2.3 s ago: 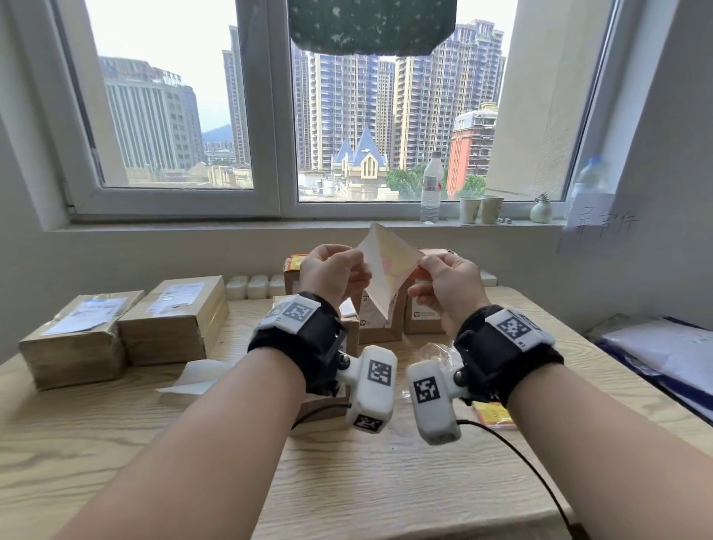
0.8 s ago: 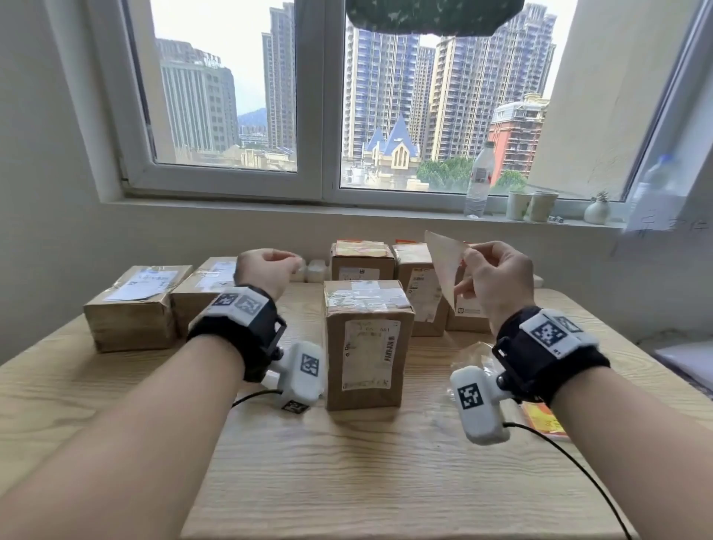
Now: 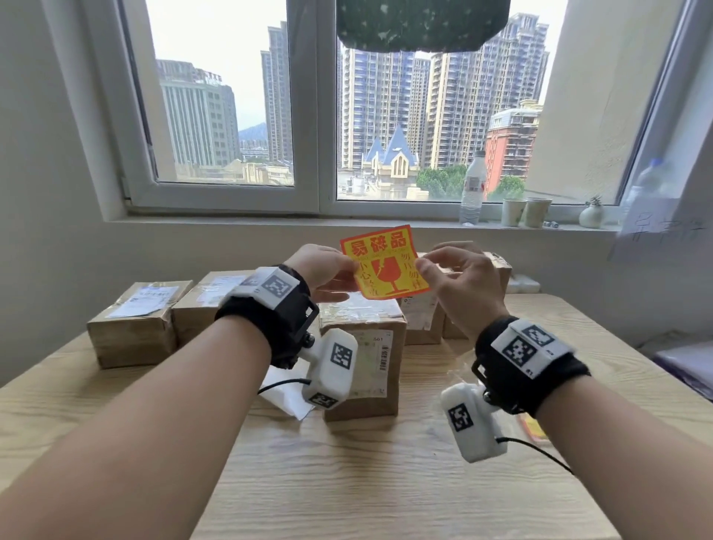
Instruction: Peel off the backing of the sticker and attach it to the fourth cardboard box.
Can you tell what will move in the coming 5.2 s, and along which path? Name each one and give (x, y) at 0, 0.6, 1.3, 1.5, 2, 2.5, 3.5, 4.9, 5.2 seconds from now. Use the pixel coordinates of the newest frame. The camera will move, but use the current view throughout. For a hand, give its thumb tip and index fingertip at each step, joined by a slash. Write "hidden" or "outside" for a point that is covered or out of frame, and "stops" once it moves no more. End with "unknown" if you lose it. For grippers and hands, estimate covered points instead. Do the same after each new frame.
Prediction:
red and yellow fragile sticker: (384, 263) (362, 275) (358, 283) (358, 290) (357, 292) (360, 307) (359, 310) (285, 270) (290, 269)
small cardboard box with worn label: (365, 362) (365, 362) (365, 362) (365, 362) (365, 362) (365, 362) (359, 362) (286, 306) (290, 308)
left hand: (356, 265)/(361, 267) (343, 296)/(338, 274) (343, 306)/(337, 280) (343, 315)/(335, 287) (357, 317)/(328, 305) (346, 295)/(348, 290) (324, 298)/(329, 322) (284, 294)/(269, 277) (282, 301)/(268, 261)
right hand: (416, 258)/(417, 266) (385, 288)/(387, 276) (377, 298)/(380, 283) (376, 304)/(379, 289) (364, 311)/(373, 294) (374, 288)/(363, 289) (400, 297)/(393, 312) (322, 289)/(313, 287) (351, 264)/(340, 260)

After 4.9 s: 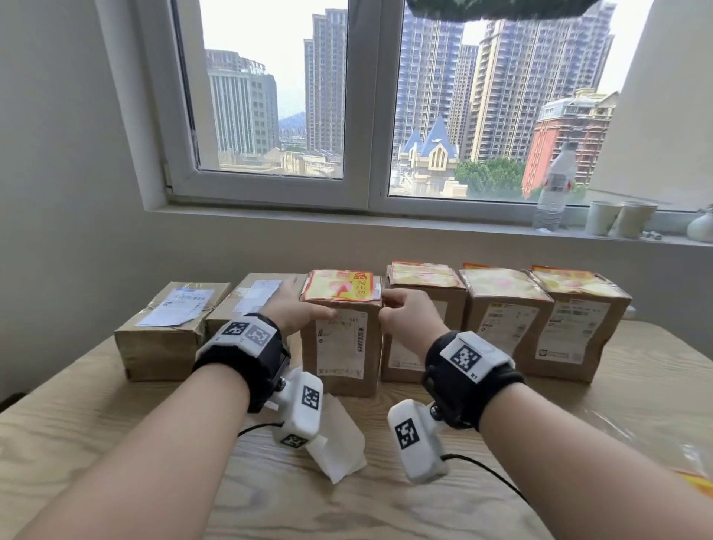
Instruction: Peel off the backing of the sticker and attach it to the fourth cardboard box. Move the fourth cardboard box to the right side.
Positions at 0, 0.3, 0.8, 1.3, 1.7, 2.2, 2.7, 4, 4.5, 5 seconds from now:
red and yellow fragile sticker: (340, 285) (343, 283) (349, 271) stops
small cardboard box with worn label: (341, 334) (345, 334) (352, 315) (351, 316) (345, 320) stops
tall cardboard box with torn label: (252, 303) (252, 303) (252, 303) (252, 303) (252, 303) (252, 303) (257, 322) (304, 240) (446, 351) (434, 371)
left hand: (337, 315)/(318, 290) (333, 321)/(317, 270) (332, 301)/(319, 258) (331, 311)/(312, 257) (290, 305)/(283, 265) (229, 315)/(228, 301) (227, 308)/(226, 298) (244, 313)/(223, 248) (422, 407)/(385, 359) (407, 415)/(374, 374)
right hand: (385, 313)/(372, 308) (424, 283)/(408, 277) (485, 273)/(463, 262) (467, 265)/(461, 254) (436, 256)/(420, 247) (300, 327)/(289, 330) (277, 322)/(284, 330) (340, 297)/(364, 273) (483, 367)/(494, 347) (475, 385)/(463, 377)

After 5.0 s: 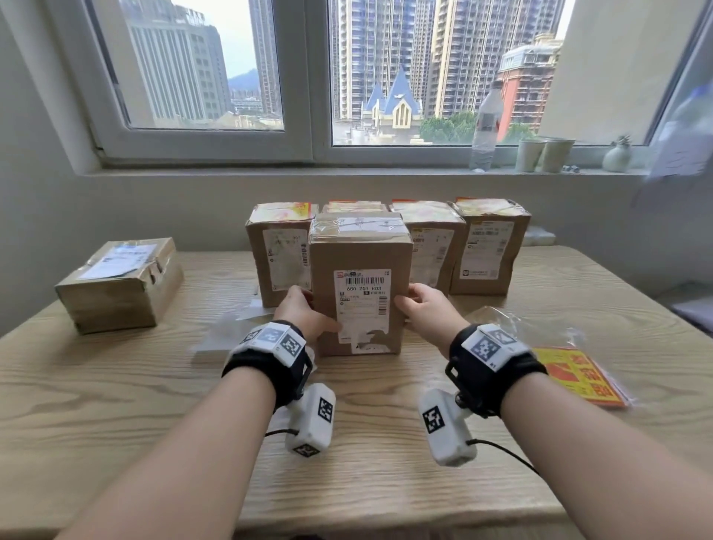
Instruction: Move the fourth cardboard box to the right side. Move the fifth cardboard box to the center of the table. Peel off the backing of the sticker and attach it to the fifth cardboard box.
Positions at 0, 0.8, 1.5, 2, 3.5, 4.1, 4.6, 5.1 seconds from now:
tall cardboard box with torn label: (360, 287) (372, 264) stops
clear plastic bag of stickers: (563, 367) (513, 360) (528, 374) (520, 374) (505, 365) stops
red and yellow fragile sticker: hidden hidden hidden (492, 360) (483, 253) (481, 269) (480, 275) (465, 308)
left hand: (341, 328)/(313, 300) (456, 306)/(460, 309) (501, 358)/(483, 357) (459, 335)/(460, 329) (430, 229)/(430, 233) (425, 259)/(430, 262) (424, 262)/(431, 266) (428, 279)/(433, 280)
right hand: (395, 295)/(387, 292) (508, 328)/(508, 330) (528, 362)/(538, 339) (545, 376)/(545, 349) (496, 223)/(504, 230) (494, 250)/(503, 237) (491, 256)/(497, 245) (435, 275)/(439, 275)

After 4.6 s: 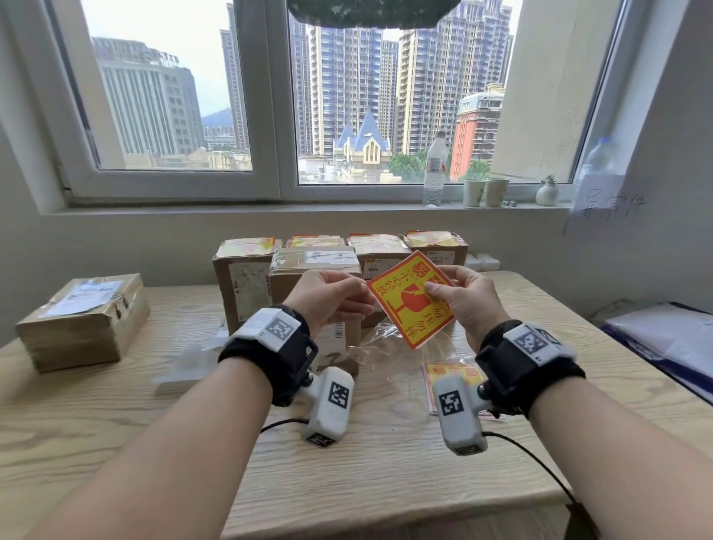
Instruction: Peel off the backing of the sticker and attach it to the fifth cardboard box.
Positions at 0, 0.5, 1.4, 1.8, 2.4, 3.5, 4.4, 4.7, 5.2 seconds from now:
tall cardboard box with torn label: (306, 287) (306, 287) (306, 287) (306, 287) (306, 287) (306, 287) (306, 287) (306, 287) (300, 313)
clear plastic bag of stickers: (435, 373) (435, 373) (435, 373) (435, 373) (435, 373) (435, 373) (416, 374) (440, 356) (446, 364)
red and yellow fragile sticker: (414, 298) (401, 326) (398, 316) (391, 304) (373, 266) (369, 234) (279, 221) (288, 232) (290, 239)
white sticker backing sheet: hidden hidden (374, 300) (373, 296) (329, 264) (213, 379) stops
left hand: (366, 288)/(373, 291) (370, 303)/(375, 303) (361, 291)/(368, 294) (365, 291)/(370, 292) (314, 269)/(327, 247) (218, 287)/(222, 287) (273, 238)/(268, 230) (283, 250)/(275, 238) (281, 260)/(275, 246)
right hand: (424, 282)/(429, 272) (375, 299)/(378, 299) (389, 290)/(387, 303) (390, 286)/(385, 299) (405, 262)/(398, 273) (383, 218)/(377, 220) (367, 362)/(378, 352) (420, 357)/(429, 356) (346, 259)/(343, 291)

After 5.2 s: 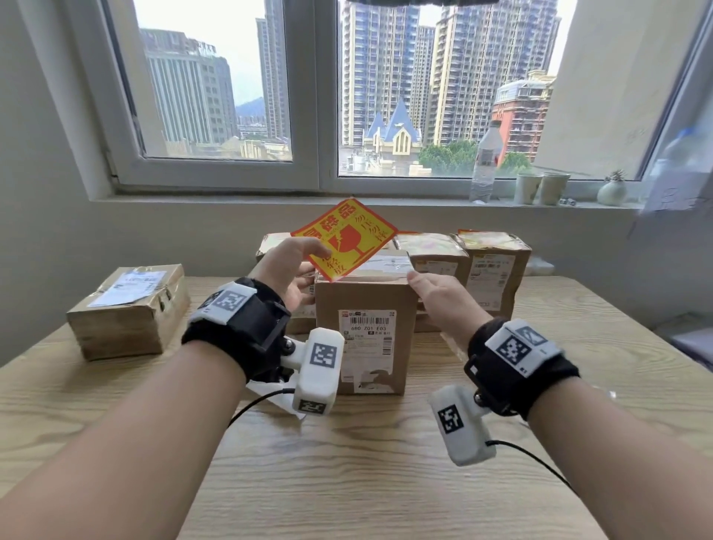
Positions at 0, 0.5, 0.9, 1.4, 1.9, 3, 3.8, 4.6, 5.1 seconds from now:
tall cardboard box with torn label: (367, 328) (386, 352) stops
clear plastic bag of stickers: (521, 392) (557, 424) stops
red and yellow fragile sticker: (344, 238) (357, 248) (386, 233) (391, 226) (387, 252) (386, 278) stops
left hand: (334, 262)/(327, 246) (342, 265)/(334, 252) (366, 249)/(365, 237) (364, 252)/(337, 220) (361, 271)/(359, 259) (366, 279)/(367, 268) (375, 283)/(373, 273) (371, 267)/(377, 253) (345, 269)/(334, 251)
right hand: (405, 263)/(396, 296) (444, 275)/(435, 282) (429, 235)/(440, 231) (431, 242)/(430, 233) (421, 267)/(417, 257) (418, 273)/(411, 265) (400, 283)/(404, 278) (393, 270)/(389, 264) (422, 270)/(419, 264)

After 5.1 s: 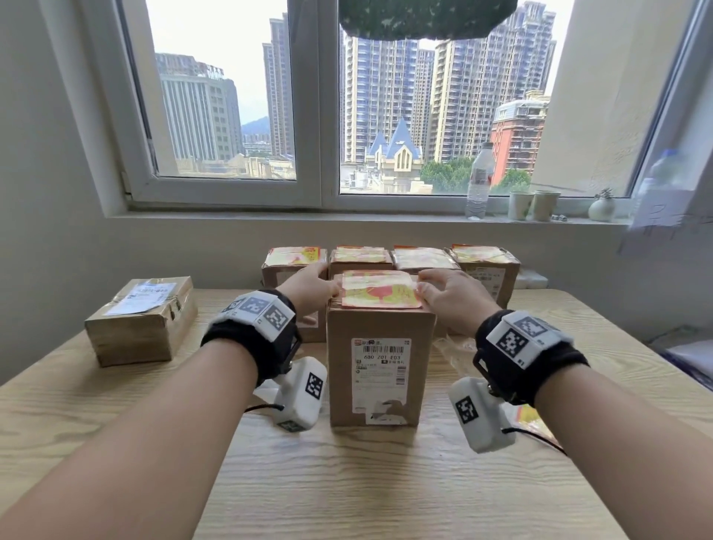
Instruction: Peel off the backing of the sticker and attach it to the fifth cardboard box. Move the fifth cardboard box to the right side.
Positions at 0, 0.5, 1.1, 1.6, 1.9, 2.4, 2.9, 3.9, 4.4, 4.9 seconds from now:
tall cardboard box with torn label: (379, 356) (362, 318) (201, 271) (210, 290) (225, 293) stops
taped cardboard box with blue-marked label: (141, 320) (141, 320) (141, 320) (141, 320) (141, 320) (141, 320) (119, 314) (142, 309) (367, 321) (385, 339)
red and yellow fragile sticker: (379, 291) (363, 249) (200, 216) (206, 244) (223, 247) stops
left hand: (345, 279)/(335, 263) (364, 276)/(347, 274) (187, 221)/(170, 226) (205, 248)/(169, 243) (218, 248)/(188, 240) (150, 256)/(120, 261) (122, 327)/(92, 332) (152, 340)/(146, 327) (345, 357)/(335, 315) (365, 370)/(355, 334)
right hand: (414, 280)/(413, 275) (385, 245)/(400, 287) (226, 226)/(234, 235) (234, 264)/(241, 248) (252, 257)/(251, 248) (265, 268)/(251, 274) (180, 330)/(181, 330) (207, 325)/(226, 285) (393, 332)/(399, 311) (429, 343)/(421, 336)

